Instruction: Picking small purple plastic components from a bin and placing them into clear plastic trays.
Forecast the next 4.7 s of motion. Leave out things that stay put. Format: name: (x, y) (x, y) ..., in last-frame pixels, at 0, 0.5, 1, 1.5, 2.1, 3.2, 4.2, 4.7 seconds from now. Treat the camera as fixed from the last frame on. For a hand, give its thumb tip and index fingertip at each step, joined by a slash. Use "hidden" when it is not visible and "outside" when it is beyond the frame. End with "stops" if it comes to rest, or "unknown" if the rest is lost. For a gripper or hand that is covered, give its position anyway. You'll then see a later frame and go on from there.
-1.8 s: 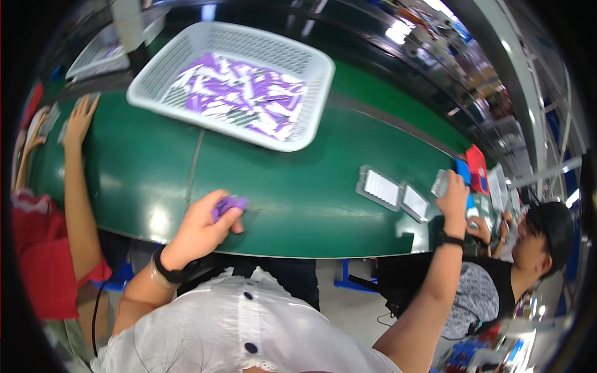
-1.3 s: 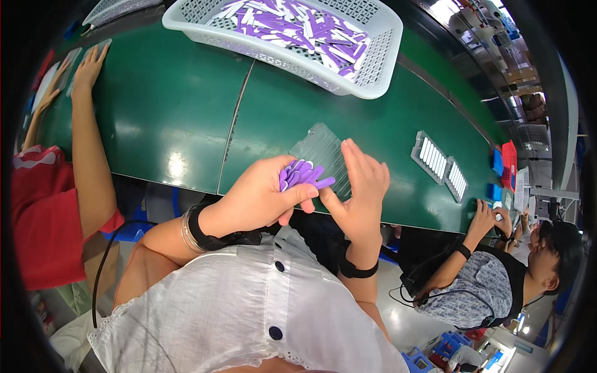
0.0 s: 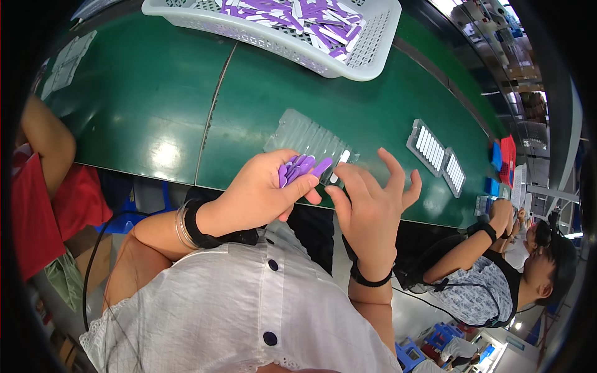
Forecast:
bunch of purple and white plastic components: (299, 170) (288, 169) (305, 177) (299, 172) (278, 163) (293, 177) (267, 162) (275, 169)
left hand: (316, 179)/(313, 176) (310, 173)/(314, 176) (320, 190)/(321, 191) (313, 183)/(315, 178) (294, 170)/(297, 170) (309, 190)/(306, 186) (289, 170)/(292, 179) (298, 180)/(293, 184)
right hand: (338, 184)/(345, 173) (341, 173)/(346, 173) (330, 176)/(333, 164) (331, 179)/(343, 156) (337, 157)/(348, 156) (311, 180)/(316, 170) (326, 166)/(336, 158) (315, 169)/(328, 155)

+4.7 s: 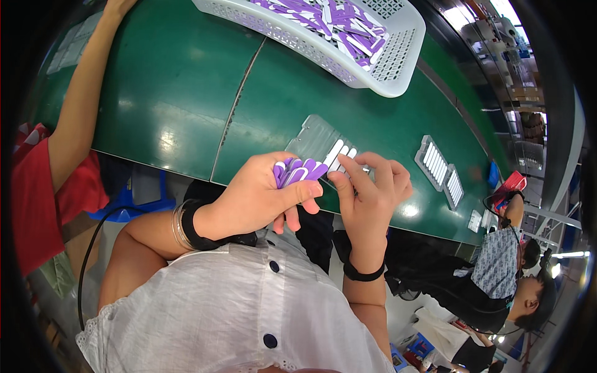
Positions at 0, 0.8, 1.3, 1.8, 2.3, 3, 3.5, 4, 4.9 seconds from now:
bunch of purple and white plastic components: (297, 172) (304, 176) (292, 165) (282, 156) (274, 149) (276, 167) (284, 159) (281, 182) (262, 155)
left hand: (319, 185)/(312, 188) (320, 187)/(320, 189) (306, 175)/(307, 172) (300, 168)/(295, 157) (294, 159)/(294, 163) (297, 175)/(311, 190) (303, 170)/(304, 172) (295, 192)/(295, 193) (282, 159)/(285, 168)
right hand: (331, 175)/(344, 162) (334, 174)/(340, 168) (332, 172)/(335, 163) (324, 166)/(330, 161) (332, 154)/(342, 152) (309, 171)/(314, 165) (316, 172)/(327, 151) (312, 185)/(314, 174) (316, 171)/(334, 149)

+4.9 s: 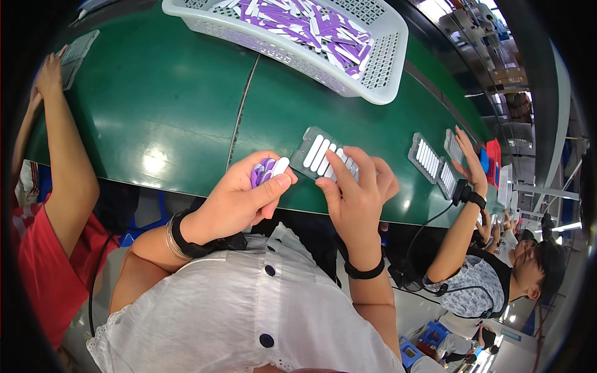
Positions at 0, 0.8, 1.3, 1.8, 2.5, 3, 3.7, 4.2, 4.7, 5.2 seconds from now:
bunch of purple and white plastic components: (268, 172) (266, 169) (262, 171) (259, 169) (305, 165) (311, 187) (314, 194) (310, 175) (296, 158) (297, 158)
clear plastic slotted tray: (329, 160) (329, 160) (334, 167) (410, 159) stops
clear plastic slotted tray: (453, 147) (453, 147) (453, 147) (453, 147) (447, 143) (408, 152) (339, 156) stops
left hand: (288, 174)/(290, 182) (287, 172)/(287, 177) (282, 175)/(283, 180) (277, 174)/(279, 178) (318, 176)/(318, 173) (327, 198)/(331, 197) (332, 208)/(334, 220) (330, 182)/(327, 186) (312, 162)/(320, 167) (304, 153)/(317, 162)
right hand: (318, 181)/(333, 158) (318, 196)/(336, 163) (330, 200)/(366, 146) (433, 167)/(444, 142) (449, 163)/(454, 138) (416, 190)/(431, 153) (334, 215)/(340, 208) (359, 187)/(361, 166) (306, 219)/(301, 213) (289, 225)/(290, 218)

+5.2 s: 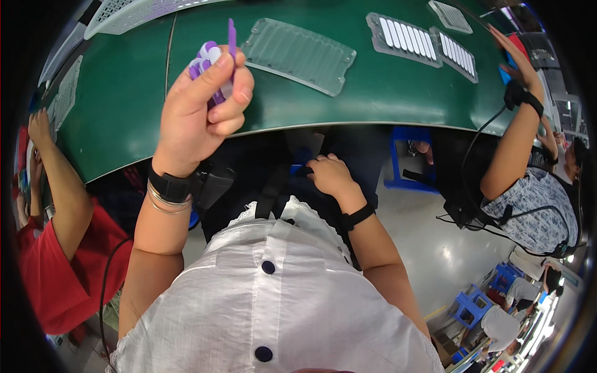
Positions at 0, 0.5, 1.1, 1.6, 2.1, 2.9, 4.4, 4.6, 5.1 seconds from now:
bunch of purple and white plastic components: (211, 65) (224, 60) (255, 76) (274, 93) (274, 82) (270, 81) (289, 90) (297, 87) (288, 87)
left hand: (218, 57)/(241, 60) (235, 52)/(251, 60) (275, 68)/(278, 74) (294, 92)/(294, 103) (298, 77)/(300, 93) (288, 80)/(308, 80) (309, 98)/(311, 101) (315, 94)/(316, 97) (299, 84)/(306, 86)
right hand: (311, 177)/(311, 169) (302, 171)/(296, 164) (335, 130)/(319, 120) (320, 97)/(322, 77) (341, 71)/(355, 62) (337, 68)/(337, 59) (339, 91)/(352, 49) (316, 92)/(322, 63) (336, 73)/(337, 63)

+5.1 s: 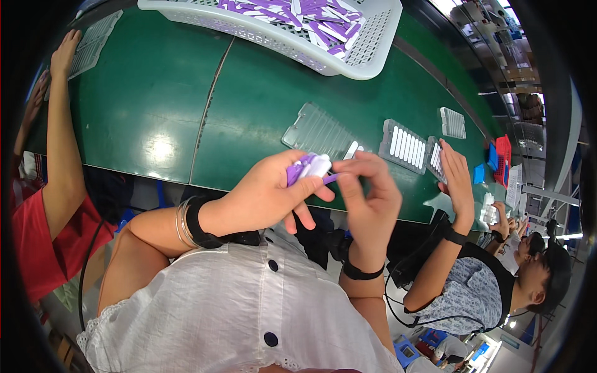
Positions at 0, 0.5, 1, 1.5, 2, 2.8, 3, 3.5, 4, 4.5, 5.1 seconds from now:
bunch of purple and white plastic components: (307, 169) (310, 165) (313, 172) (304, 171) (300, 152) (290, 151) (294, 152) (290, 145) (295, 156) (281, 143) (269, 142)
left hand: (318, 175)/(320, 170) (320, 177)/(326, 171) (328, 179)/(332, 180) (317, 185)/(319, 190) (308, 161)/(315, 157) (304, 159)/(307, 155) (308, 160)/(309, 157) (305, 156)/(307, 150) (307, 159)/(311, 161) (293, 146)/(295, 148) (290, 146)/(288, 151)
right hand: (347, 173)/(352, 167) (340, 173)/(346, 156) (334, 180)/(342, 171) (328, 186)/(329, 169) (354, 160)/(363, 132) (350, 159)/(355, 156) (339, 165)/(345, 156) (331, 159)/(336, 155) (328, 163)/(339, 141) (330, 159)/(327, 149) (328, 133)/(337, 127)

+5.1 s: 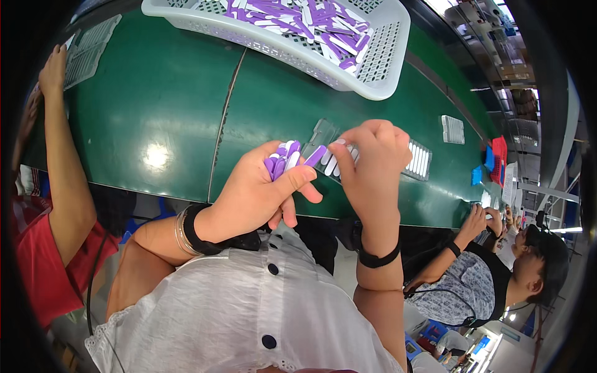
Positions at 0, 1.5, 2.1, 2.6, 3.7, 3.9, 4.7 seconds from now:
bunch of purple and white plastic components: (285, 160) (266, 150) (269, 154) (265, 158) (267, 156) (265, 157) (253, 154)
left hand: (307, 165)/(303, 168) (280, 150)/(291, 154) (283, 154)/(295, 158) (277, 161)/(289, 161) (280, 163)/(288, 164) (279, 164)/(286, 164) (271, 157)/(282, 158)
right hand: (338, 148)/(346, 143) (328, 139)/(339, 133) (330, 182)/(343, 160) (309, 177)/(331, 136) (308, 171)/(333, 145) (308, 177)/(338, 140) (330, 206)/(342, 174)

